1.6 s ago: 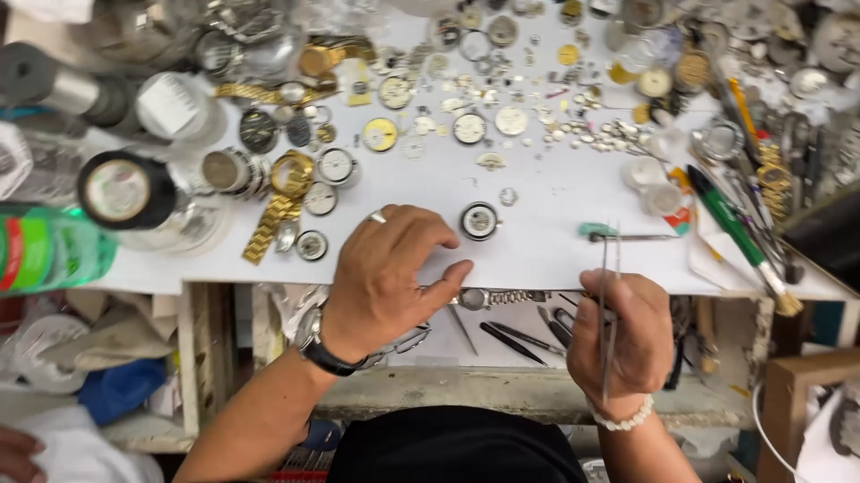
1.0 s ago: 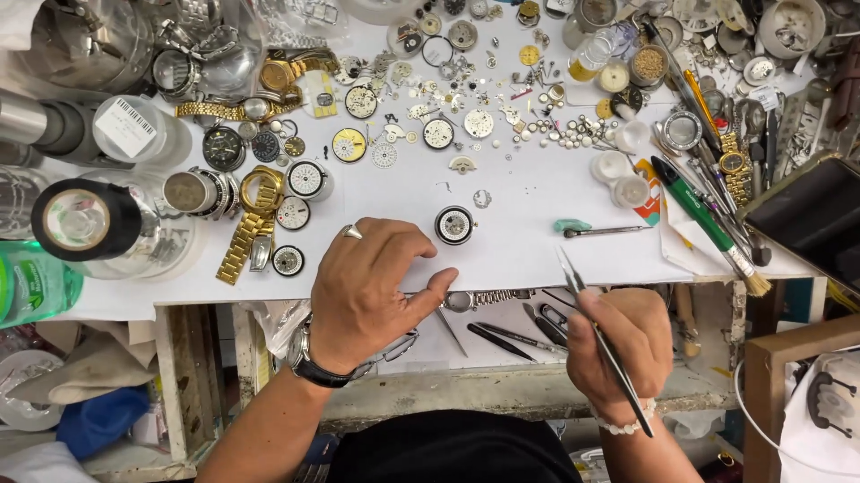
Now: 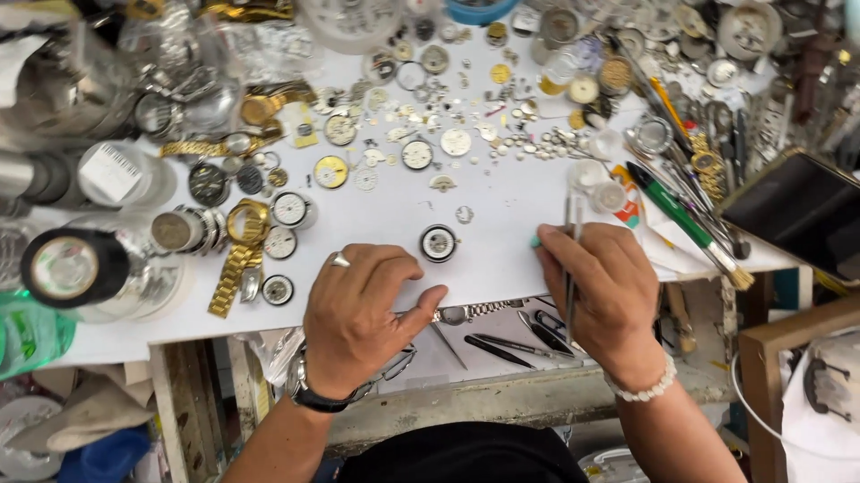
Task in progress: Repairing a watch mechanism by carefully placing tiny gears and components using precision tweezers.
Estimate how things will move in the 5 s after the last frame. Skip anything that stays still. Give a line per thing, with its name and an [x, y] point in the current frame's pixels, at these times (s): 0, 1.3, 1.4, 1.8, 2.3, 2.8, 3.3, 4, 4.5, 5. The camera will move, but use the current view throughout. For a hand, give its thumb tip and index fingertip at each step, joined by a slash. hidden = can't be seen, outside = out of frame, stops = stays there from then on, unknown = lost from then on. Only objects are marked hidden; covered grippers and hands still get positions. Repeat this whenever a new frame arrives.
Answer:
steel precision tweezers: [571, 266] [642, 227] [622, 166] [516, 91] [506, 84] [503, 82] [504, 88] [443, 177] [453, 176] [474, 172]
left hand: [442, 282]/[414, 275] [440, 283]/[408, 280] [441, 285]/[406, 281] [434, 288]/[399, 285] [430, 287]/[398, 281] [429, 288]/[397, 282] [431, 289]/[397, 283] [428, 288]/[391, 283] stops
right hand: [542, 246]/[545, 232] [598, 196]/[612, 180] [578, 140]/[597, 124] [490, 85]/[498, 65] [480, 83]/[488, 60] [477, 79]/[484, 58] [480, 86]/[483, 65] [429, 177]/[414, 162] [431, 179]/[425, 158] [448, 166]/[446, 154]

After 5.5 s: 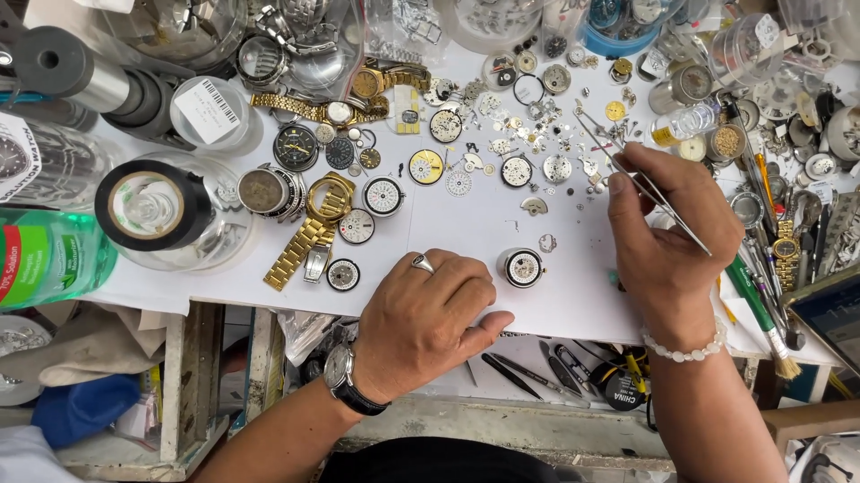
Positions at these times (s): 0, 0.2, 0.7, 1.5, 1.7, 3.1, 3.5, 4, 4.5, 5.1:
steel precision tweezers: [644, 181] [639, 189] [599, 191] [567, 193] [575, 188] hidden [837, 413] [777, 359] [678, 261] [558, 188]
small white dish: hidden hidden hidden hidden hidden hidden hidden [559, 339] [469, 377] [431, 288]
left hand: [507, 304]/[477, 296] [510, 305]/[479, 294] [513, 306]/[481, 297] [508, 310]/[477, 300] [507, 307]/[475, 298] [498, 398]/[472, 356] [523, 365]/[539, 323] [522, 357]/[524, 353] [441, 423]/[448, 428] [416, 329]/[425, 334]
right hand: [620, 171]/[629, 155] [615, 178]/[622, 161] [580, 189]/[586, 166] [556, 198]/[551, 176] [562, 191]/[561, 173] unknown

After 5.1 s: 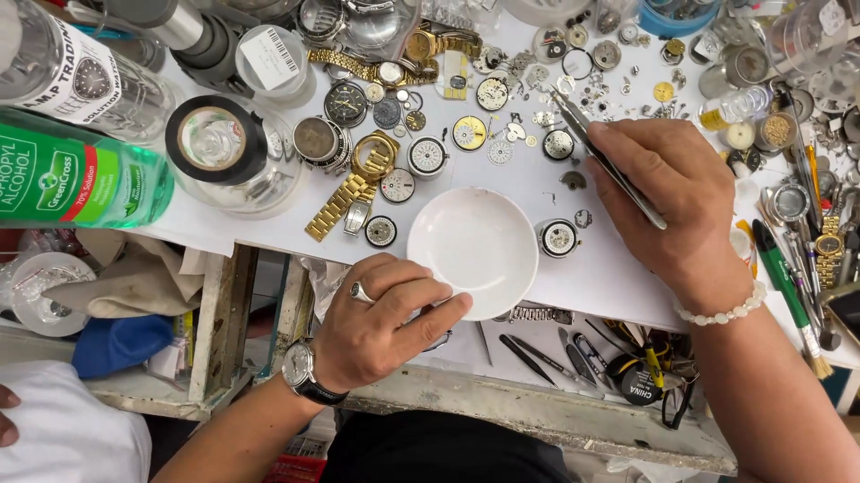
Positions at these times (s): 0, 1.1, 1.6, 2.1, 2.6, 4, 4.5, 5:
steel precision tweezers: [609, 161] [595, 167] [569, 130] [592, 168] [507, 293] [776, 395] [765, 379] [733, 333]
small white dish: [473, 252] [467, 238] [468, 238] [467, 241] [468, 244] [498, 305] [503, 301] [502, 294]
small silver movement plate: [548, 91] [477, 225] [477, 225] [477, 225] [477, 225] hidden hidden hidden
small metal watch bridge: hidden hidden [509, 54] [525, 89] [474, 233] hidden hidden hidden
left hand: [454, 292]/[466, 293] [451, 279]/[462, 280] [451, 281]/[461, 281] [454, 284]/[460, 284] [452, 285]/[457, 290] [464, 312]/[472, 321] [459, 294]/[475, 304] [444, 303]/[475, 296]
right hand: [592, 157]/[593, 133] [582, 172]/[580, 146] [558, 135]/[553, 108] [581, 173]/[575, 154] [527, 323]/[517, 309] [772, 416]/[800, 387] [763, 404]/[789, 377] [723, 337]/[743, 307]

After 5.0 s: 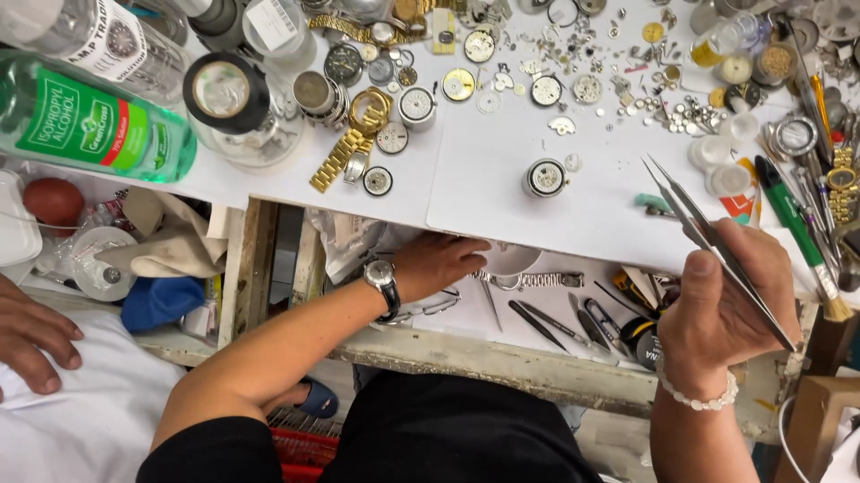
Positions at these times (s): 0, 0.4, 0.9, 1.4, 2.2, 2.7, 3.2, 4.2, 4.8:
steel precision tweezers: [719, 255] [702, 181] [677, 170] [642, 72] [555, 86] [564, 57] [572, 7] [566, 30] [551, 31]
left hand: [452, 269]/[481, 259] [546, 273]/[525, 260] [546, 195]/[537, 160] [547, 191]/[528, 158] [539, 192]/[522, 159] stops
right hand: [707, 257]/[730, 229] [681, 174]/[700, 148] [658, 165]/[680, 149] [603, 75]/[615, 45] [548, 93]/[538, 73] [543, 64]/[545, 34] [552, 15]/outside [550, 34]/[548, 12] [538, 32]/[537, 13]

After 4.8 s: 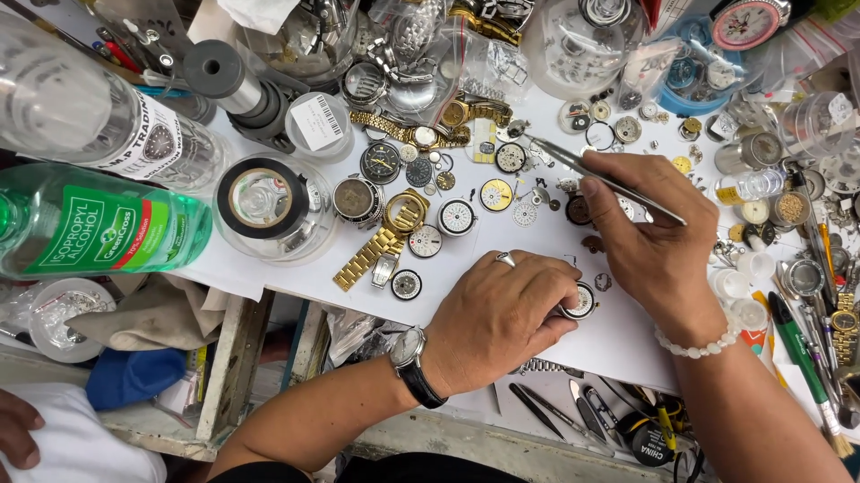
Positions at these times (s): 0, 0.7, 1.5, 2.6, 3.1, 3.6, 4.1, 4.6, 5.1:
steel precision tweezers: [605, 180] [594, 175] [527, 116] [763, 139] [812, 366] [670, 375] [728, 401] outside outside
black-rimmed watch movement on metal holder: [576, 301] [569, 302] [566, 301] [574, 302] [583, 305] [591, 304] stops
left hand: [572, 322]/[563, 300] [567, 320]/[555, 300] [558, 316]/[550, 303] [568, 325]/[560, 305] [577, 327]/[567, 308] [586, 325]/[580, 305] [589, 329]/[583, 307] [594, 333]/[583, 305] [592, 335]/[583, 302]
right hand: [591, 177]/[592, 161] [573, 175]/[579, 154] [506, 117]/[501, 107] [728, 128]/[743, 112] [772, 334]/[799, 312] [656, 369]/[677, 365] [711, 384]/[739, 376] outside outside

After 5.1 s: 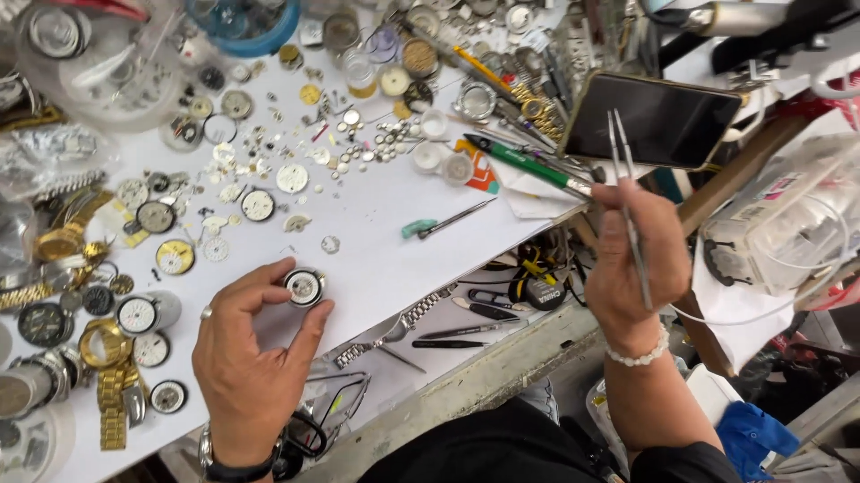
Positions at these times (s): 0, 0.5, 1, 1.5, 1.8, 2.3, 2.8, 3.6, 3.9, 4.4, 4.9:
steel precision tweezers: [630, 211] [585, 278] [517, 235] [476, 222] [480, 224] [553, 158] [554, 73] [450, 179] [450, 172] [435, 182] [531, 180]
small plastic pot with white lid: [443, 162] [443, 162] [443, 162] [443, 162] [443, 162] [443, 162] [443, 162] [427, 188] [417, 192] stops
left hand: [327, 304]/[279, 293] [327, 303]/[280, 294] [323, 307]/[280, 296] [320, 296]/[276, 292] [321, 301]/[277, 292] [309, 304]/[266, 300] [308, 306]/[261, 297] [312, 305]/[262, 296] [313, 302]/[262, 296] [309, 303]/[261, 297] [304, 299]/[259, 293]
right hand: [620, 213]/[631, 186] [554, 260]/[558, 253] [487, 239]/[489, 217] [454, 228]/[452, 218] [458, 225]/[456, 214] [533, 151]/[528, 109] [582, 30]/[552, 33] [434, 205]/[423, 158] [436, 202]/[415, 135] [423, 201]/[394, 142] [542, 188]/[541, 146]

